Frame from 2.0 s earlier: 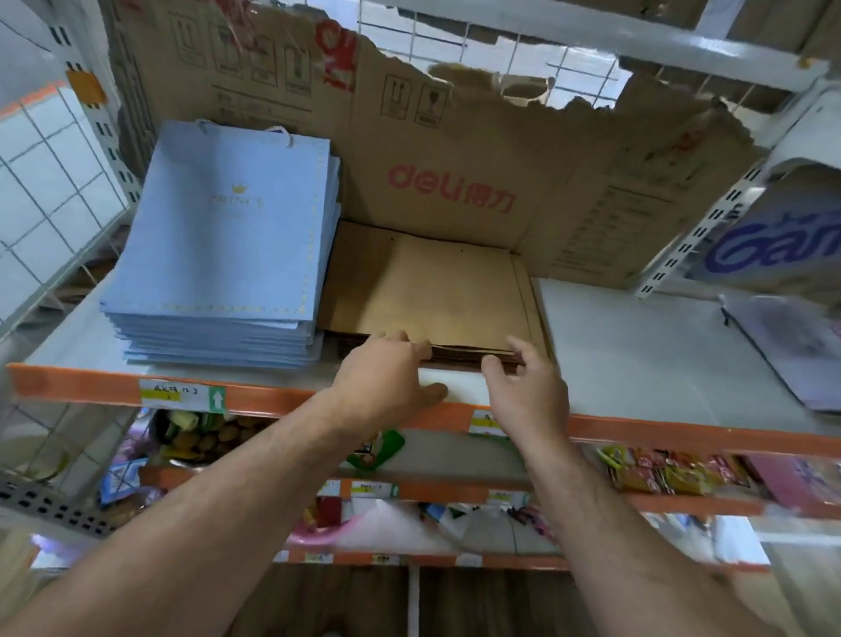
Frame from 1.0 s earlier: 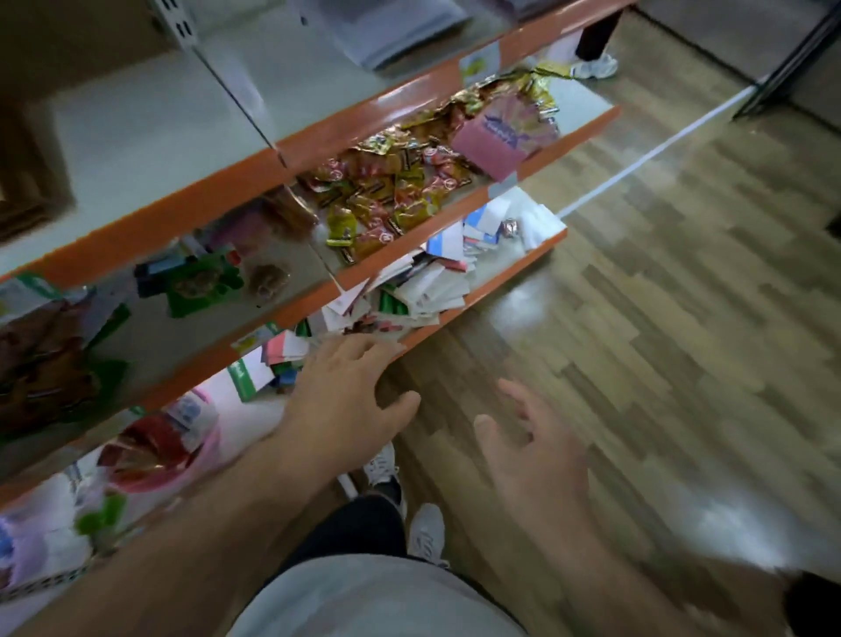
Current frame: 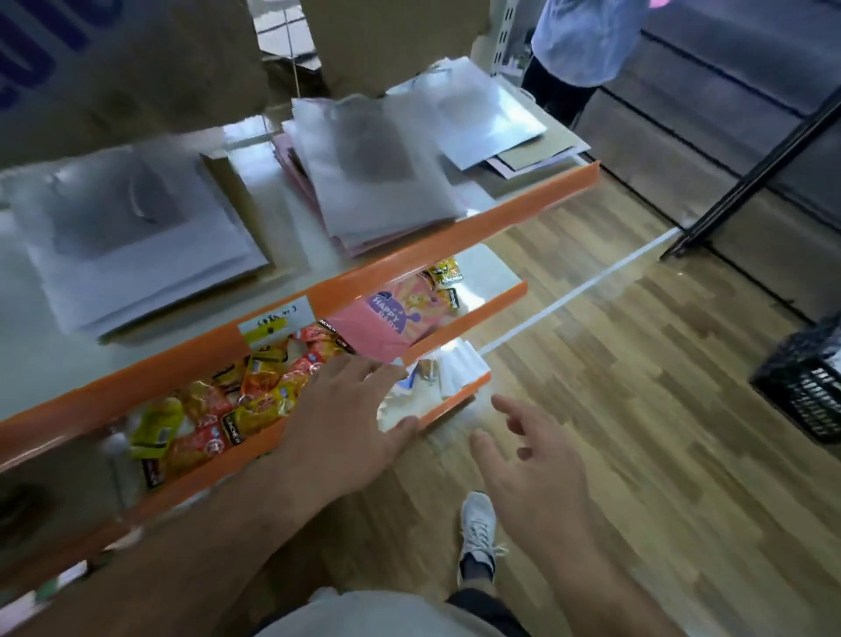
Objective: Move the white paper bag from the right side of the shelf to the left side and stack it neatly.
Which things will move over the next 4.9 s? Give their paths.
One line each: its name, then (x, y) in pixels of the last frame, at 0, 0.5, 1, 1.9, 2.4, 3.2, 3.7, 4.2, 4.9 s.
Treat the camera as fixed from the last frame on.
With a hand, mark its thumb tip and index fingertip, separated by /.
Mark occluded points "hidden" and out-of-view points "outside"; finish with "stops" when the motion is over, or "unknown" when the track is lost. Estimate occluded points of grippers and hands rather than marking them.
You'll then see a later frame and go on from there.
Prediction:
translucent white gift bag: (374, 168) (374, 168) (374, 168) (379, 156) (381, 115) (68, 169) outside outside outside
translucent white gift bag: hidden hidden hidden (353, 159) (341, 127) outside outside outside outside
left hand: (420, 413)/(404, 365) (488, 300)/(448, 268) (406, 227)/(364, 198) (315, 186)/(316, 179) (312, 173)/(279, 123) outside outside outside outside
right hand: (475, 434)/(486, 398) (523, 296)/(524, 265) (433, 201)/(431, 173) (424, 158)/(430, 156) (437, 114)/(435, 115) (189, 174)/(175, 140) outside outside outside

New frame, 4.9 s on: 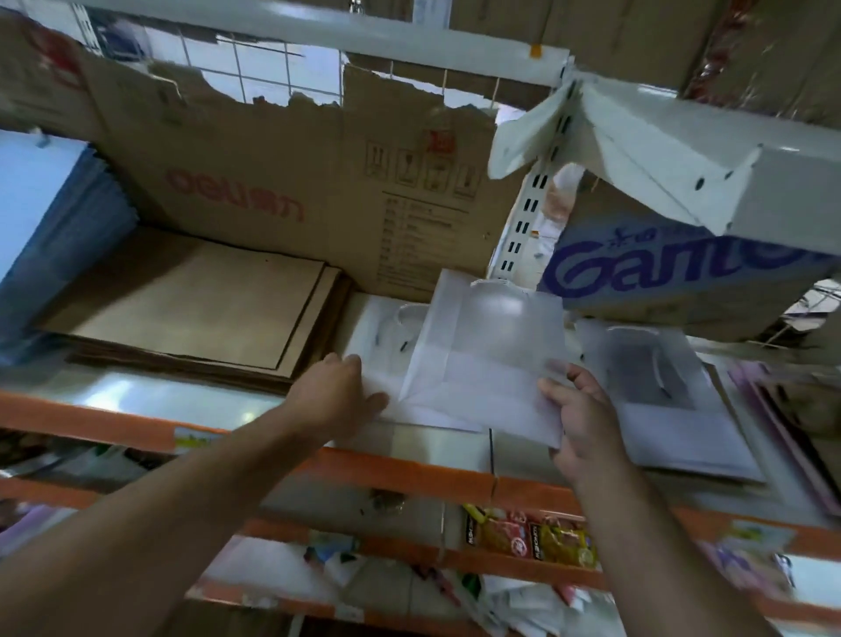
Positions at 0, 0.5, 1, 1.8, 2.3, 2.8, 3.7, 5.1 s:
translucent white gift bag: (486, 357) (420, 335) (418, 355) stops
translucent white gift bag: (401, 361) (390, 394) hidden hidden hidden hidden hidden hidden
left hand: (385, 395)/(359, 378) (353, 446)/(349, 400) (350, 449)/(332, 427) outside outside outside outside outside
right hand: (538, 383)/(543, 360) (465, 361)/(469, 345) (459, 384)/(482, 371) outside outside outside outside outside

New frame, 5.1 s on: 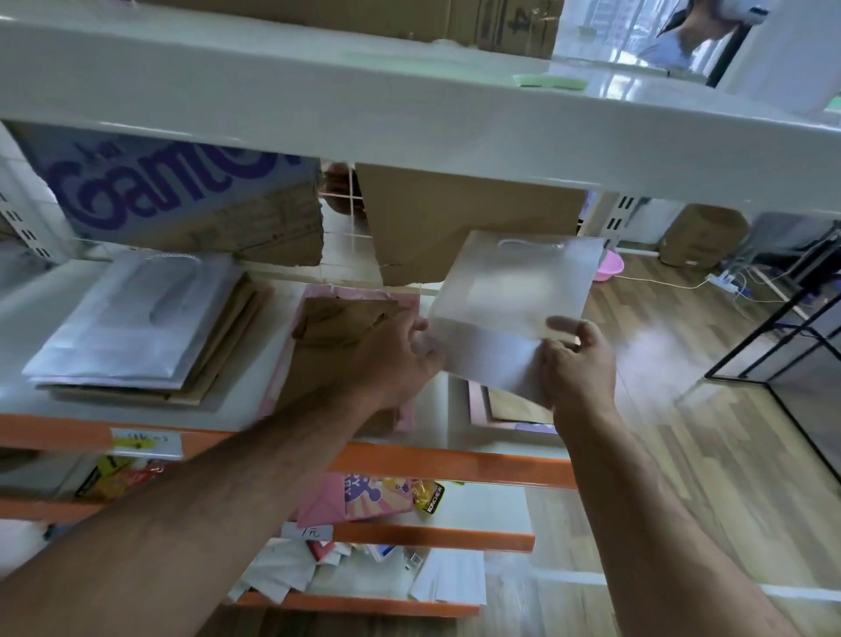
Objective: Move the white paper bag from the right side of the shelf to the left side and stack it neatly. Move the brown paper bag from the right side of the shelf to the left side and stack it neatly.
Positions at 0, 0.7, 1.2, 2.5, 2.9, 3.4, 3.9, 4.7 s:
translucent white gift bag: (510, 313) (276, 316) (237, 323) outside outside outside outside outside
translucent white gift bag: (138, 318) (150, 315) (146, 311) outside outside outside hidden hidden
left hand: (445, 345)/(427, 315) (126, 325)/(100, 297) (73, 335)/(46, 309) outside outside outside outside outside
right hand: (551, 352)/(543, 326) (290, 346)/(283, 323) (240, 348)/(246, 328) outside outside outside outside outside

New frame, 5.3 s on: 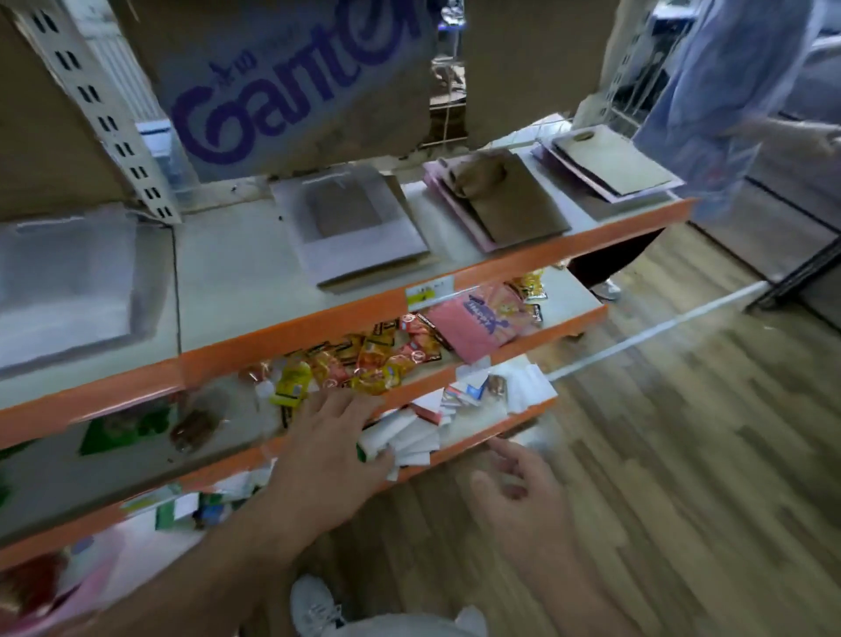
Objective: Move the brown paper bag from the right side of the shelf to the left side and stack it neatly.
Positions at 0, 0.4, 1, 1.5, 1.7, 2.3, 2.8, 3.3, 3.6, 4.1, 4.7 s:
translucent white gift bag: (348, 223) (348, 223) (348, 223) (356, 221) (351, 224) (358, 201) (313, 203) (160, 249) (66, 271) (79, 289) (57, 289)
small brown paper bag: hidden hidden hidden (417, 200) (410, 195) (428, 189) (401, 170) (296, 207) (210, 234) (203, 248) (242, 243)
left hand: (395, 444)/(383, 397) (519, 448)/(505, 402) (475, 297)/(455, 267) (368, 244)/(308, 223) (366, 239)/(301, 228) (348, 230)/(309, 232) (297, 238)/(263, 212) (116, 300)/(78, 261) outside (13, 318)/outside (152, 323)/(139, 308)
right hand: (471, 478)/(481, 443) (584, 477)/(592, 442) (498, 294)/(502, 271) (413, 205)/(419, 212) (404, 209)/(412, 210) (414, 166)/(399, 179) (415, 183)/(401, 168) (323, 215)/(318, 214) (253, 238)/(242, 232) (257, 253)/(243, 244) (292, 247)/(281, 243)

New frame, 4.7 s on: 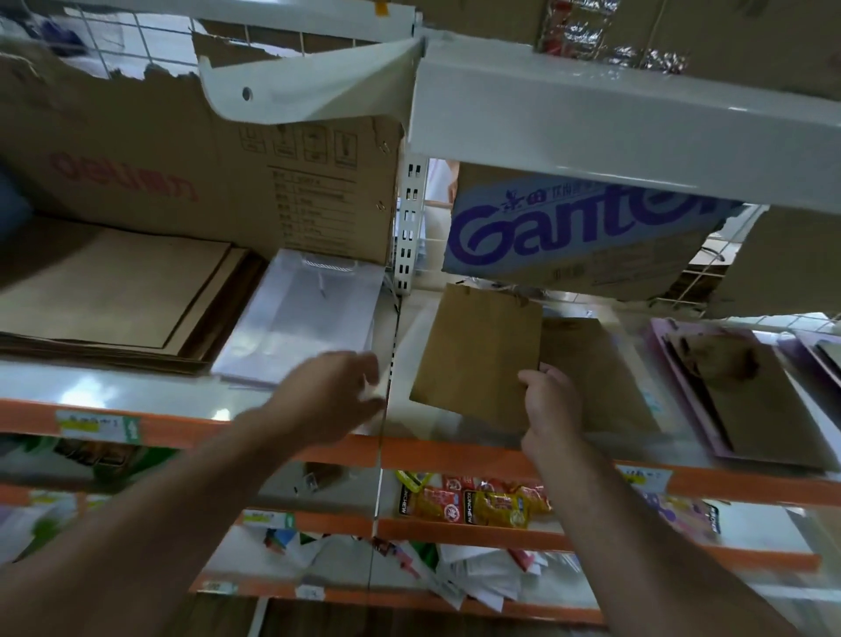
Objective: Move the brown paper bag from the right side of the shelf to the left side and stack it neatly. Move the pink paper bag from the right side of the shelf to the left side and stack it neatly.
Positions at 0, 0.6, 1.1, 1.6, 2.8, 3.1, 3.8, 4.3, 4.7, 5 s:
small brown paper bag: (478, 355) (439, 358) (430, 356) stops
left hand: (381, 401)/(377, 383) (385, 447)/(385, 426) (403, 444)/(391, 418) (550, 569)/(547, 527) outside outside outside (818, 412)/(753, 373) (787, 427)/(726, 402) (781, 405)/(780, 391)
right hand: (517, 373)/(509, 365) (465, 372)/(486, 335) (447, 379)/(458, 351) (583, 574)/(596, 532) outside outside outside outside outside outside

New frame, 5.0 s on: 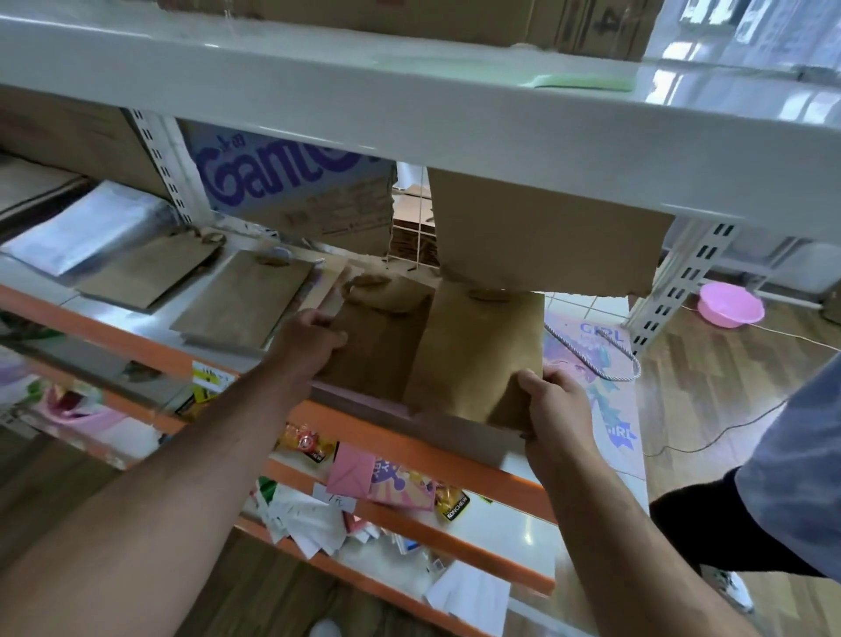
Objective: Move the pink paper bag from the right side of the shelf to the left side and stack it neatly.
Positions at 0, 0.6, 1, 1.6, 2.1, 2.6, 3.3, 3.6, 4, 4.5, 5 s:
small tan paper bag: (476, 355) (302, 313) (187, 301) (197, 245) (189, 248) (153, 256) stops
small brown paper bag with crumpled top: (374, 336) (215, 307) (106, 303) (132, 264) (141, 259) hidden hidden hidden hidden hidden hidden
left hand: (344, 338)/(343, 324) (172, 326)/(162, 315) (44, 319)/(43, 310) (84, 257)/(85, 260) (118, 286)/(121, 266) (46, 300)/(57, 295) (48, 299)/(74, 279) (38, 405)/(82, 370) (75, 544)/(123, 503) (219, 439)/(253, 401) (300, 322)/(310, 278)
right hand: (518, 376)/(521, 376) (323, 336)/(328, 322) (195, 315)/(187, 308) (208, 246)/(208, 243) (193, 253)/(189, 246) (141, 253)/(144, 261) (82, 286)/(124, 275) (66, 430)/(82, 412) (71, 598)/(129, 575) (232, 466)/(276, 447) (336, 325)/(384, 298)

